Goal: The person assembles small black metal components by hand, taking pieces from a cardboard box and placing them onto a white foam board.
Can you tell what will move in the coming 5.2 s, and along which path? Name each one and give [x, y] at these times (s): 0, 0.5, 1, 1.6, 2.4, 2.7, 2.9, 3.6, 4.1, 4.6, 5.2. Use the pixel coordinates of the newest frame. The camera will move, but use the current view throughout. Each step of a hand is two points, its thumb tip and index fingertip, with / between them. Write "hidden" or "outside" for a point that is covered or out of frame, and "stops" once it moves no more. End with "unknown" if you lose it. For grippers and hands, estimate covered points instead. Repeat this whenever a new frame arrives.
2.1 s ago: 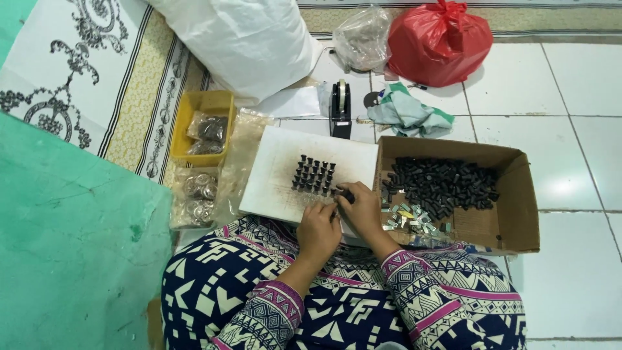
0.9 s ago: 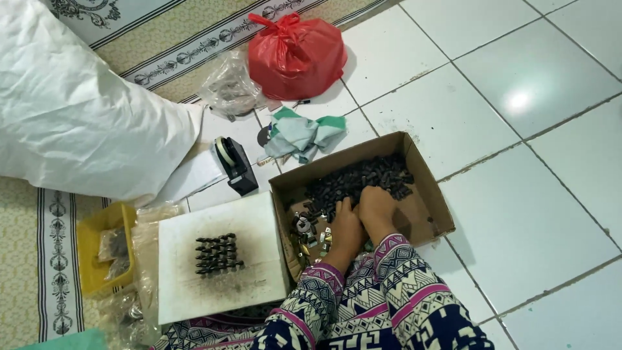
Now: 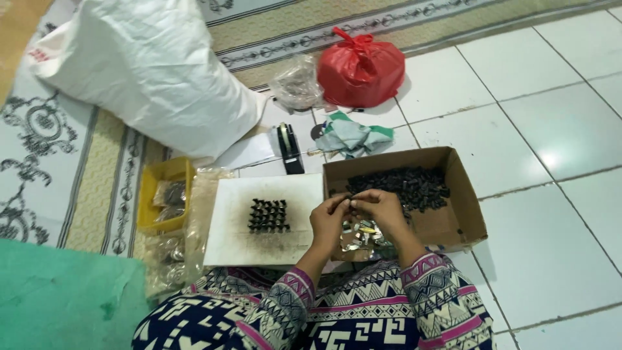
small black metal component: [346, 197] [287, 249] [281, 249] [277, 243] [275, 235] [268, 225] hidden hidden hidden hidden hidden
small black metal component: [353, 198] [303, 240] [304, 240] [296, 236] [293, 231] [290, 218] [293, 211] [298, 218] [287, 222] stops
left hand: [347, 201]/[344, 196] [293, 251]/[290, 243] [285, 251]/[284, 244] [278, 244]/[280, 237] [274, 237]/[275, 228] [264, 230]/[268, 217] [253, 229]/[264, 211] [271, 234]/[273, 209] [330, 219]/[338, 206] [394, 212]/[394, 198] [386, 197]/[381, 193]
right hand: [353, 206]/[355, 198] [301, 248]/[302, 241] [295, 245]/[298, 240] [285, 239]/[288, 233] [287, 241]/[288, 229] [283, 227]/[280, 219] [287, 216]/[286, 208] [287, 223]/[286, 217] [365, 206]/[362, 198] [409, 199]/[406, 193] [395, 194]/[395, 195]

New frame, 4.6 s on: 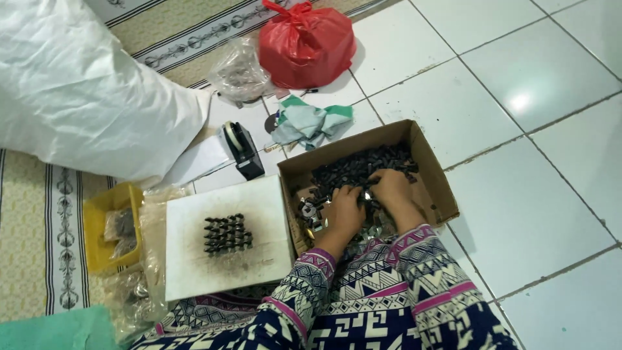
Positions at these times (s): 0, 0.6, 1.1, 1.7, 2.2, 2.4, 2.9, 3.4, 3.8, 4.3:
small black metal component: hidden [347, 189] [307, 214] [249, 276] [232, 287] [231, 290] [243, 285] [219, 257] hidden hidden
small black metal component: hidden [358, 185] [316, 208] [272, 246] [233, 286] [232, 291] [251, 278] [236, 243] [239, 235] [247, 232]
left hand: [361, 206]/[360, 189] [350, 192]/[346, 186] [311, 219]/[310, 211] [255, 279]/[254, 271] [236, 292]/[234, 279] [237, 294]/[232, 282] [249, 288]/[245, 278] [226, 257]/[224, 245] [213, 256]/[217, 228] [218, 256]/[225, 232]
right hand: [375, 188]/[372, 181] [360, 186]/[361, 186] [318, 213]/[317, 209] [274, 250]/[275, 242] [234, 289]/[233, 288] [234, 293]/[234, 291] [254, 278]/[253, 273] [242, 246]/[241, 237] [242, 236]/[239, 230] [249, 237]/[246, 229]

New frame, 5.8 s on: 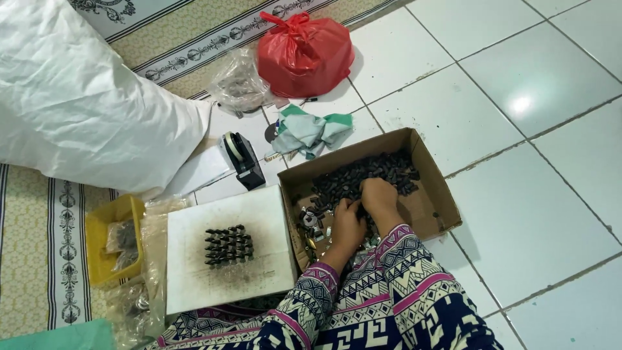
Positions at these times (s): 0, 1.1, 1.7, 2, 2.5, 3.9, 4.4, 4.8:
small black metal component: hidden [276, 271] [247, 294] [242, 289] [240, 289] [238, 280] hidden hidden
small black metal component: hidden [271, 278] [237, 303] [217, 300] [212, 307] [226, 288] [219, 247] [211, 244]
left hand: [362, 220]/[360, 204] [283, 272]/[279, 262] [250, 297]/[250, 291] [249, 293]/[248, 285] [245, 291]/[243, 283] [242, 281]/[239, 271] [208, 257]/[210, 241] [234, 255]/[227, 236]
right hand: [368, 190]/[365, 195] [291, 269]/[285, 261] [259, 287]/[260, 285] [250, 278]/[250, 272] [246, 285]/[245, 282] [253, 276]/[257, 268] [245, 234]/[243, 228] [241, 234]/[237, 228]

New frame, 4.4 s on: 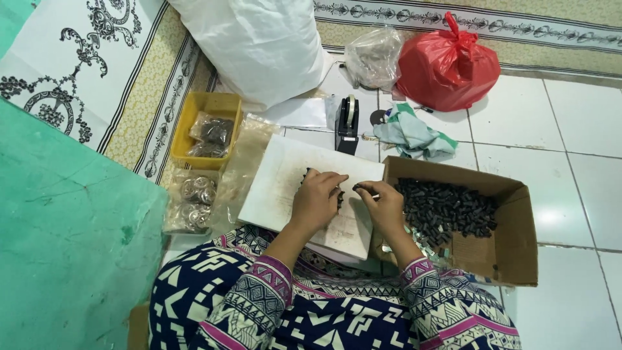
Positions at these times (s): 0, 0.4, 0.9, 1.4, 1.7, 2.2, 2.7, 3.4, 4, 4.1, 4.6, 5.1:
small black metal component: [358, 188] [348, 182] [344, 182] hidden hidden hidden hidden hidden hidden hidden hidden hidden
small black metal component: hidden hidden hidden hidden hidden hidden hidden [409, 206] [340, 232] [341, 228] [333, 231] [337, 232]
small black metal component: hidden hidden hidden hidden hidden hidden [440, 207] [413, 205] [358, 226] [352, 226] [342, 231] [346, 231]
left hand: [336, 190]/[347, 179] [357, 202]/[366, 183] [369, 211]/[382, 190] [424, 238]/[433, 224] [437, 230]/[442, 219] [434, 219]/[437, 211] [434, 221]/[437, 206] [409, 214]/[410, 204] [346, 238]/[345, 228] [345, 236]/[342, 225] [336, 237]/[336, 228] [339, 238]/[340, 230]
right hand: [359, 190]/[360, 185] [353, 188]/[352, 181] [377, 192]/[373, 182] [466, 218]/[472, 212] [456, 219]/[457, 215] [448, 211]/[446, 205] [437, 212]/[441, 210] [411, 209]/[410, 206] [359, 226]/[359, 222] [352, 228]/[352, 224] [342, 231]/[343, 228] [350, 236]/[349, 229]

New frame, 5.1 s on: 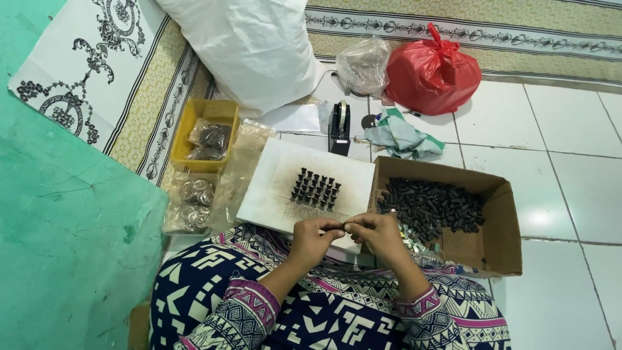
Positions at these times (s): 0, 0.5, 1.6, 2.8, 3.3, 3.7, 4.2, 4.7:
clear plastic bag: hidden hidden hidden hidden [254, 180] [253, 182] [285, 168] [349, 228]
small black metal component: [337, 227] [341, 213] hidden hidden hidden hidden hidden hidden
small black metal component: [346, 226] [350, 211] [359, 174] hidden hidden hidden hidden hidden
left hand: [339, 232]/[340, 225] [343, 217]/[345, 208] [337, 173]/[351, 161] [228, 209]/[226, 199] [246, 207]/[249, 199] [241, 208]/[246, 204] [273, 190]/[272, 173] [360, 214]/[350, 205]
right hand: [350, 229]/[348, 223] [353, 219]/[353, 211] [358, 178]/[356, 170] [243, 215]/[240, 206] [251, 211]/[250, 194] [247, 204]/[249, 203] [270, 187]/[262, 180] [336, 246]/[333, 240]

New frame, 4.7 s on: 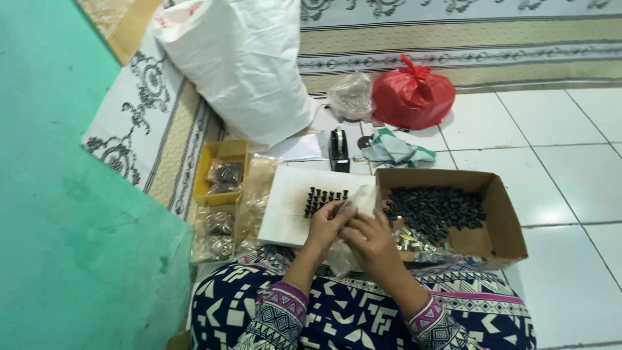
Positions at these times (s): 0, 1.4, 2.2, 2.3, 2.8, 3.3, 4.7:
clear plastic bag: [352, 222] [349, 258] [351, 213] [355, 213] [341, 221] [307, 238] [295, 206]
left hand: [359, 208]/[351, 204] [352, 234]/[344, 235] [357, 242]/[350, 236] [343, 229]/[339, 224] [350, 253]/[351, 230] [292, 237]/[301, 239] [293, 212]/[296, 196]
right hand: [342, 237]/[338, 233] [380, 222]/[374, 222] [368, 229]/[375, 199] [363, 230]/[367, 199] [351, 238]/[354, 199] [306, 244]/[302, 218] [343, 215]/[344, 193]

